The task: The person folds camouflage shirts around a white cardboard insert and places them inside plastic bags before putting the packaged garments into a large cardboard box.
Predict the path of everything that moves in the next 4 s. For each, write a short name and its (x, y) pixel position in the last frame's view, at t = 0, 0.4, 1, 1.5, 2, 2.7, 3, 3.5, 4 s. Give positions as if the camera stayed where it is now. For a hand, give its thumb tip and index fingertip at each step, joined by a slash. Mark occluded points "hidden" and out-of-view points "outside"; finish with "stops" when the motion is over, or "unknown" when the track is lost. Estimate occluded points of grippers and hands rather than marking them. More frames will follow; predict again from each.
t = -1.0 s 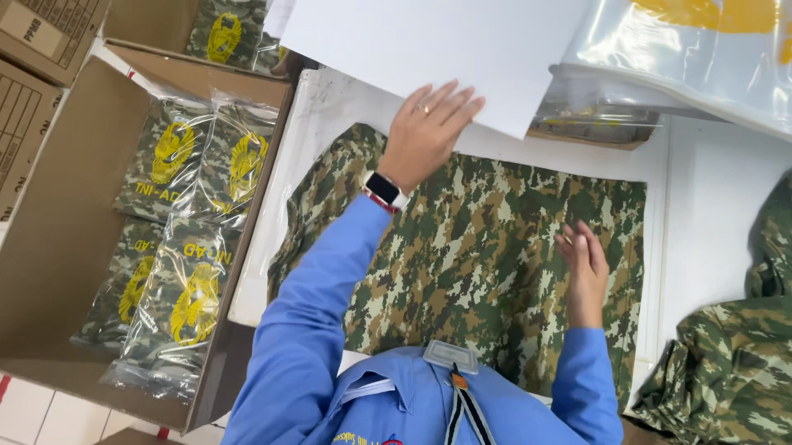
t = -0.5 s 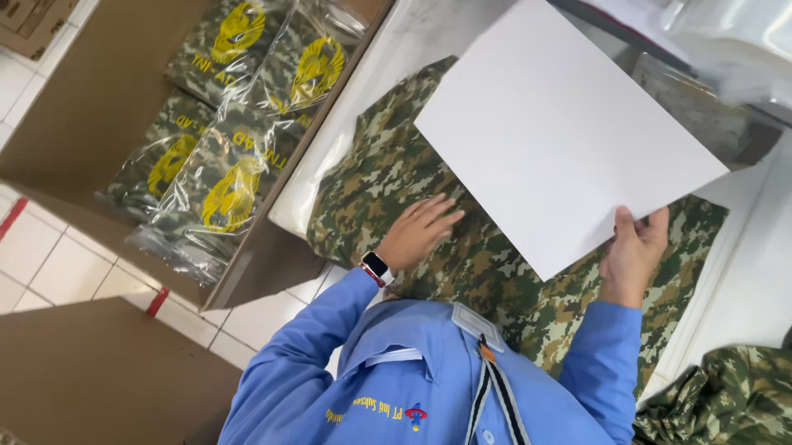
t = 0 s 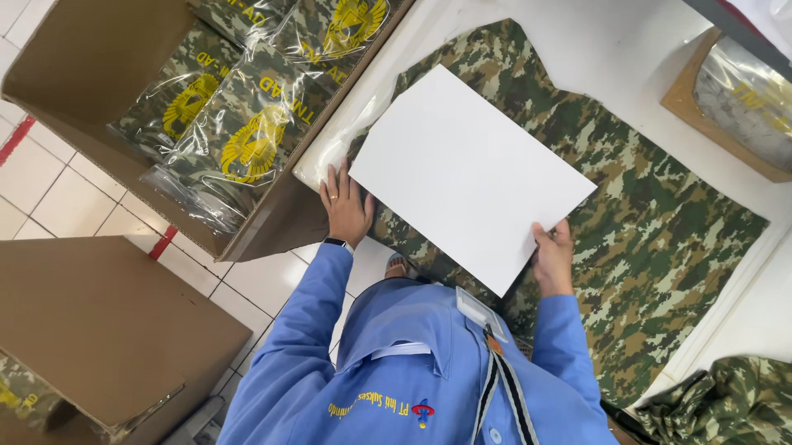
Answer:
white cardboard insert: (470, 177) (462, 173) (455, 166) (438, 174) (429, 208) stops
camouflage shirt: (588, 241) (588, 241) (588, 241) (588, 241) (651, 162) (615, 199) (610, 183) (578, 217) (544, 231)
left hand: (371, 193)/(355, 167) (378, 196)/(367, 167) (404, 195)/(394, 167) (425, 144)/(425, 113) (468, 48)/(462, 42) (401, 131)/(414, 124) (401, 130)/(407, 128) (405, 131)/(407, 135) (403, 212)/(386, 197)
right hand: (540, 223)/(556, 208) (528, 213)/(541, 199) (533, 209)/(539, 211) (565, 198)/(572, 210) (747, 230)/(762, 206) (684, 310)/(694, 305) (512, 153)/(529, 139) (522, 273)/(525, 263) (630, 387)/(649, 422)

